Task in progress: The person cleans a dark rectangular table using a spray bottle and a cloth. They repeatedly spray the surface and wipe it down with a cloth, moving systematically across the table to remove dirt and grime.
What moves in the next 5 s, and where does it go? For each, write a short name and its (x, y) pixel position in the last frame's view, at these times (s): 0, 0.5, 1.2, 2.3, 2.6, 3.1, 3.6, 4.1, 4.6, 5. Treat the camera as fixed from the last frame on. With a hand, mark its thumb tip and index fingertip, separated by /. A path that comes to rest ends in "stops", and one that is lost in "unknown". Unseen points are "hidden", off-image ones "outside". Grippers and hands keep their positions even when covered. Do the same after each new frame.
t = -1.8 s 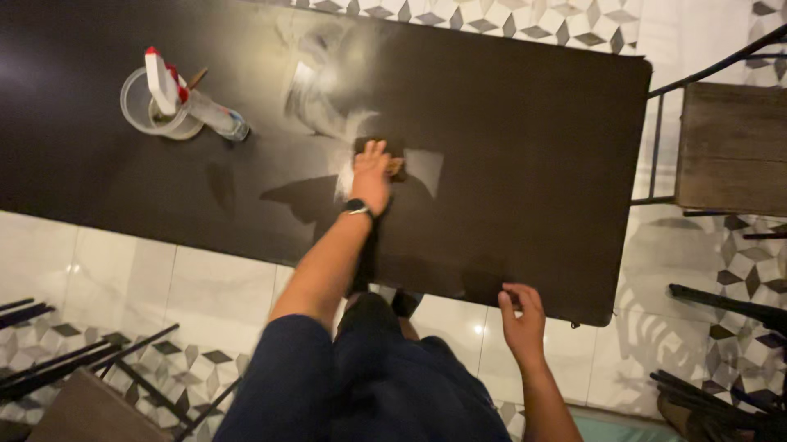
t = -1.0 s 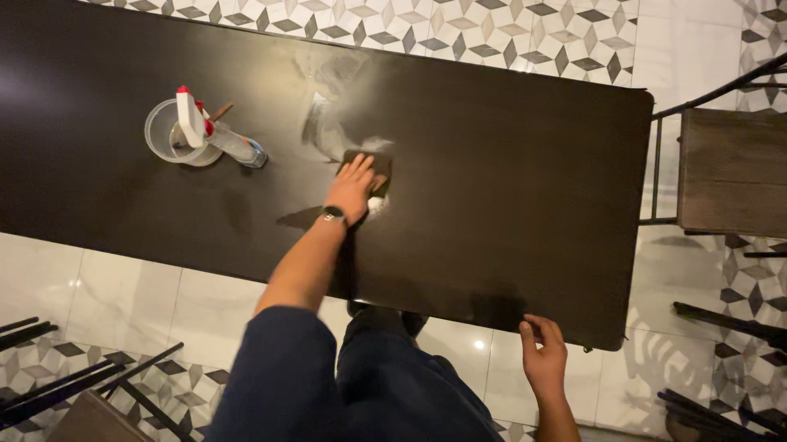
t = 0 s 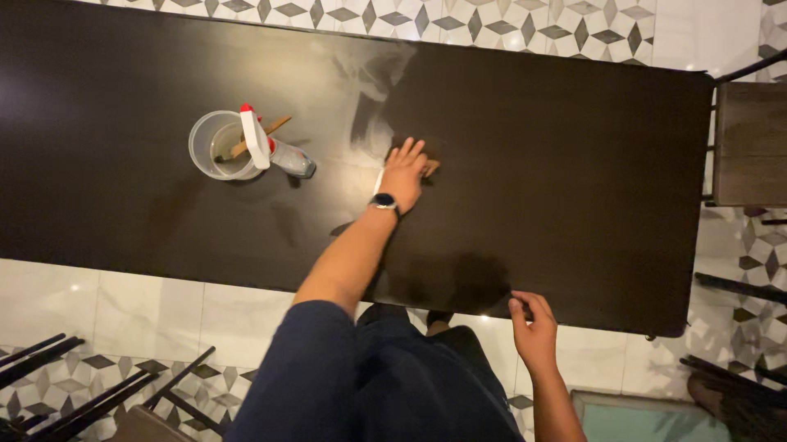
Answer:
folded dark brown cloth: (413, 163) (376, 285) (344, 278) (347, 252) (356, 199) (378, 77) (381, 76) (367, 197) (365, 76) (368, 51)
left hand: (417, 177)/(425, 163) (370, 309)/(385, 291) (334, 307)/(348, 289) (348, 271)/(356, 254) (359, 219)/(364, 202) (383, 96)/(386, 76) (385, 94)/(391, 77) (372, 211)/(379, 194) (369, 92)/(373, 72) (371, 70)/(376, 50)
right hand: (513, 301)/(514, 294) (472, 277)/(474, 271) (442, 288)/(443, 281) (430, 280)/(431, 274) (440, 270)/(441, 265) (453, 250)/(454, 245) (462, 258)/(463, 253) (452, 267)/(452, 262) (450, 264)/(451, 258) (462, 262)/(463, 257)

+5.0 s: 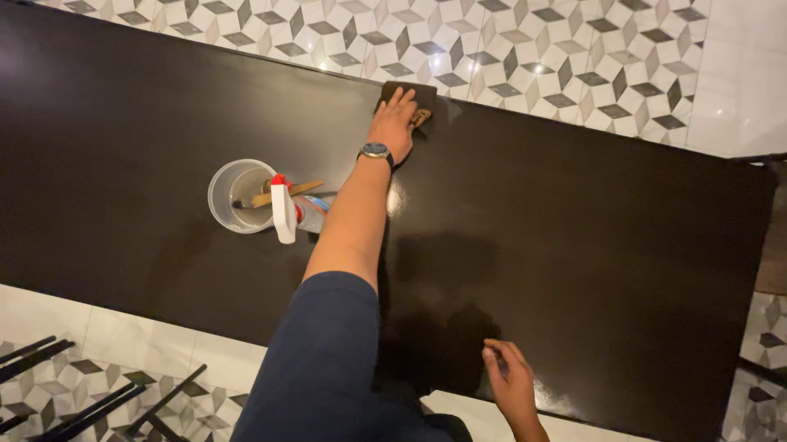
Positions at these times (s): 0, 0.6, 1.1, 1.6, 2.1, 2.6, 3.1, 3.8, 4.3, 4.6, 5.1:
folded dark brown cloth: (407, 107) (382, 281) (360, 356) (351, 351) (373, 276) (398, 173) (443, 108) (406, 158) (408, 101) (400, 124) (359, 326)
left hand: (407, 126)/(415, 107) (382, 299)/(388, 282) (359, 380)/(362, 358) (357, 365)/(364, 347) (378, 294)/(382, 276) (404, 185)/(407, 167) (450, 128)/(456, 109) (411, 168)/(420, 154) (412, 118)/(413, 99) (404, 140)/(407, 114) (362, 343)/(367, 320)
right hand: (485, 351)/(487, 343) (504, 386)/(504, 373) (495, 417)/(493, 405) (449, 375)/(449, 364) (416, 357)/(420, 347) (456, 332)/(456, 323) (486, 314)/(486, 307) (472, 314)/(473, 306) (494, 334)/(495, 325) (489, 343)/(490, 333) (425, 373)/(428, 362)

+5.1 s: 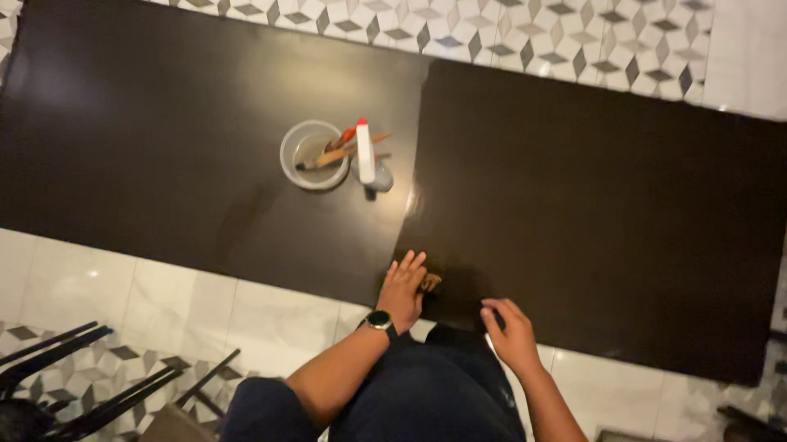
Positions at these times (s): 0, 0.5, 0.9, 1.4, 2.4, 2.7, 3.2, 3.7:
folded dark brown cloth: (416, 275) (412, 300) (505, 299) (493, 233) (504, 265) (580, 262) (516, 295) (726, 319)
left hand: (419, 291)/(424, 269) (416, 317)/(424, 302) (491, 317)/(511, 309) (484, 247)/(496, 233) (497, 279)/(513, 265) (583, 275)/(597, 269) (513, 301)/(527, 287) (730, 342)/(739, 332)
right hand: (485, 310)/(485, 302) (446, 327)/(448, 317) (499, 353)/(502, 344) (586, 366)/(588, 358) (720, 331)/(714, 322) (698, 345)/(693, 334) (725, 382)/(722, 371) outside

